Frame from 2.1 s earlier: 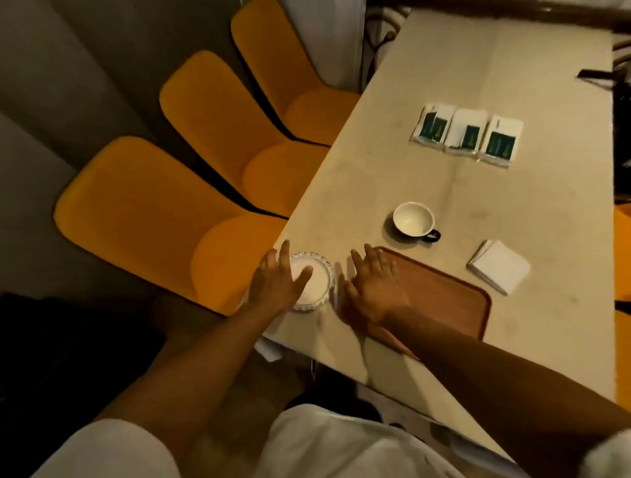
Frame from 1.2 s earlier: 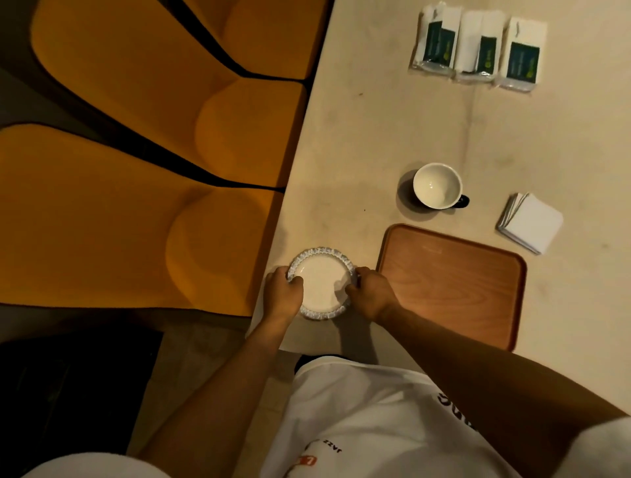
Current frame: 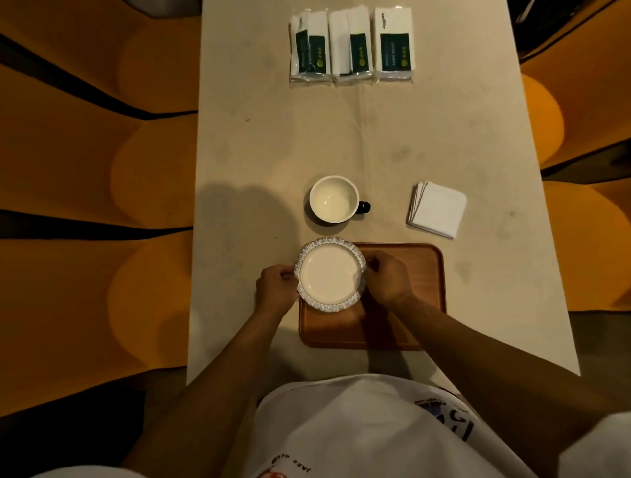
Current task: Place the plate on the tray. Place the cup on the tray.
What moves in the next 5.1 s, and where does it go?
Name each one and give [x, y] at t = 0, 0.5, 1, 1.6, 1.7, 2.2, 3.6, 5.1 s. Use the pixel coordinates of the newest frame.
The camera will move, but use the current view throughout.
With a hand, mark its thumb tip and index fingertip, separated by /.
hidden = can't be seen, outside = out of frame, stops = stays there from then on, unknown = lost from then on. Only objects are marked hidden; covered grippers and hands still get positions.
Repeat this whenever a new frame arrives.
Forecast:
black cup with white inside: [333, 200] [333, 200] [333, 200] [333, 200] [333, 200] [335, 200] [425, 265] [424, 260]
left hand: [297, 281]/[299, 274] [297, 279]/[300, 272] [301, 277]/[299, 270] [298, 236]/[296, 227] [301, 213]/[298, 203] [313, 195]/[319, 187] [399, 265]/[406, 250] [397, 260]/[401, 246]
right hand: [365, 265]/[361, 258] [366, 264]/[360, 258] [366, 264]/[362, 256] [374, 235]/[378, 222] [370, 220]/[375, 207] [356, 207]/[354, 192] [446, 284]/[441, 252] [439, 269]/[436, 244]

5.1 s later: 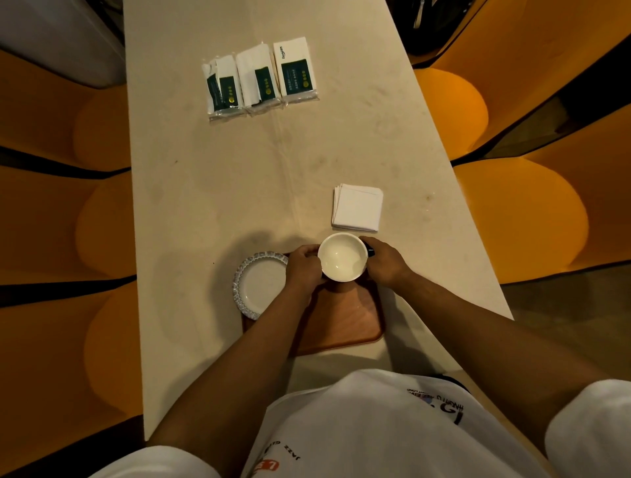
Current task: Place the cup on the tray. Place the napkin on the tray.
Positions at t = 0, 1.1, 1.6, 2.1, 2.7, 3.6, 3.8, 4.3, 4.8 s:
stack of white napkins: [358, 207] [357, 205] [352, 215] [338, 293] [345, 318] stops
left hand: [320, 262]/[323, 248] [351, 199]/[340, 206] [338, 214]/[336, 214] [315, 312]/[316, 296] [323, 326]/[319, 313] [337, 331]/[323, 295] [339, 332]/[325, 295] [298, 333]/[298, 328] [231, 292]/[231, 286]
right hand: [359, 263]/[356, 240] [367, 204]/[364, 204] [368, 215]/[360, 209] [365, 289]/[362, 294] [364, 309]/[368, 312] [370, 325]/[369, 293] [370, 325]/[369, 294] [329, 314]/[325, 309] [295, 279]/[296, 272]

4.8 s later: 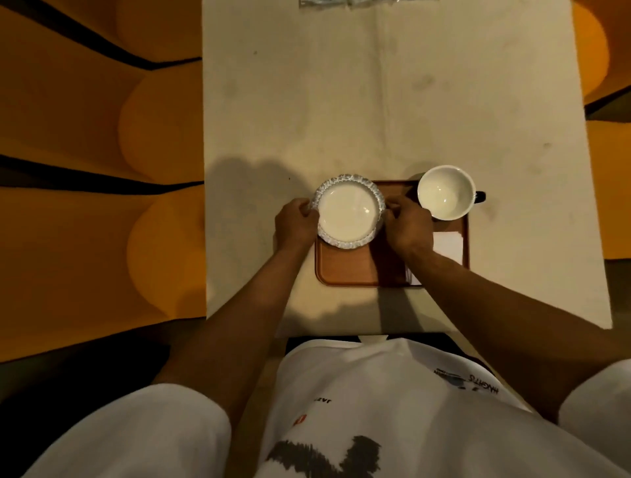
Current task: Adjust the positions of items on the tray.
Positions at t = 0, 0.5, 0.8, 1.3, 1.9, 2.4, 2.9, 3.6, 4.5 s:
white plate with patterned rim: [348, 211] [347, 212] [348, 217] [348, 236] [348, 253] [349, 256] [359, 259] stops
black cup with white inside: [446, 193] [446, 193] [446, 193] [446, 193] [446, 193] [446, 193] [446, 193] [445, 192] [404, 193]
left hand: [312, 211]/[310, 205] [311, 216]/[312, 210] [313, 219]/[314, 214] [313, 238]/[313, 231] [312, 254]/[314, 247] [311, 255]/[316, 249] [367, 205]/[369, 211] [422, 190]/[428, 178] [377, 193]/[383, 182]
right hand: [388, 208]/[385, 202] [385, 210]/[385, 208] [386, 216]/[386, 216] [387, 235]/[386, 234] [387, 253]/[386, 255] [388, 255]/[387, 260] [479, 211]/[467, 217] [485, 195]/[471, 180] [441, 192]/[426, 181]

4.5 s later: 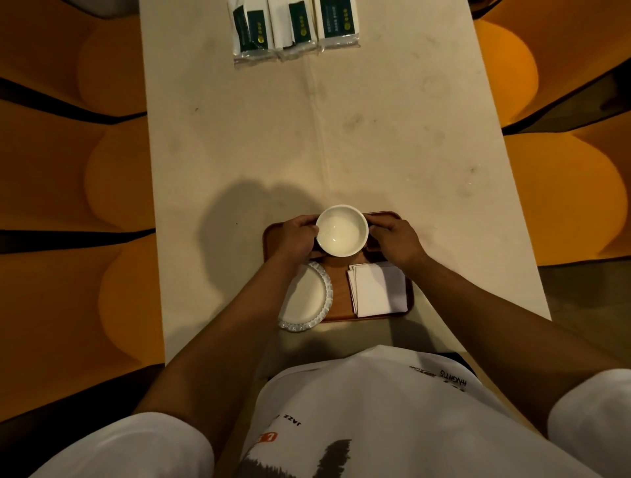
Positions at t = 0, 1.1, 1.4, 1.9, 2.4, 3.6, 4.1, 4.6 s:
black cup with white inside: [341, 231] [320, 234] stops
stack of white napkins: [378, 289] [378, 289] [378, 289] [377, 289] [375, 282] [374, 279] stops
left hand: [315, 233]/[321, 221] [292, 228]/[290, 217] [320, 254]/[318, 256] [368, 308]/[356, 290] [353, 292]/[348, 278] [371, 304]/[365, 270] [371, 305]/[366, 268] [376, 302]/[364, 262]
right hand: [372, 227]/[359, 218] [359, 227]/[358, 208] [388, 251]/[387, 243] [392, 283]/[387, 263] [399, 295]/[397, 266] [383, 307]/[385, 261] [380, 300]/[387, 260] [374, 295]/[381, 251]

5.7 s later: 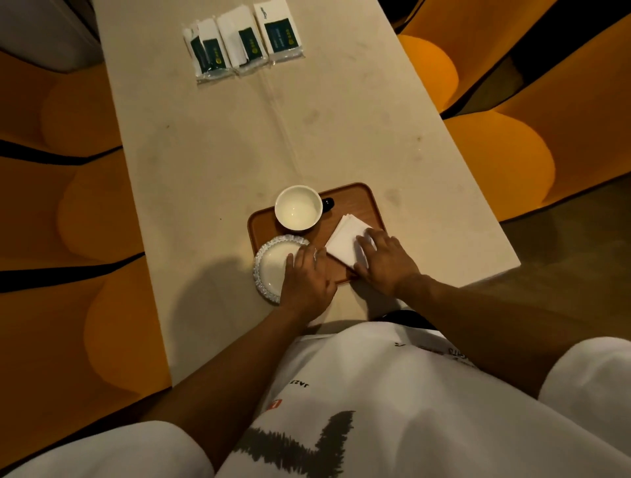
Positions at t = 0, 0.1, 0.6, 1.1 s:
left hand: [331, 280]/[317, 255] [328, 284]/[312, 258] [321, 295]/[296, 276] [312, 283]/[293, 273]
right hand: [353, 265]/[360, 237] [350, 264]/[357, 237] [350, 286]/[352, 255] [350, 268]/[355, 254]

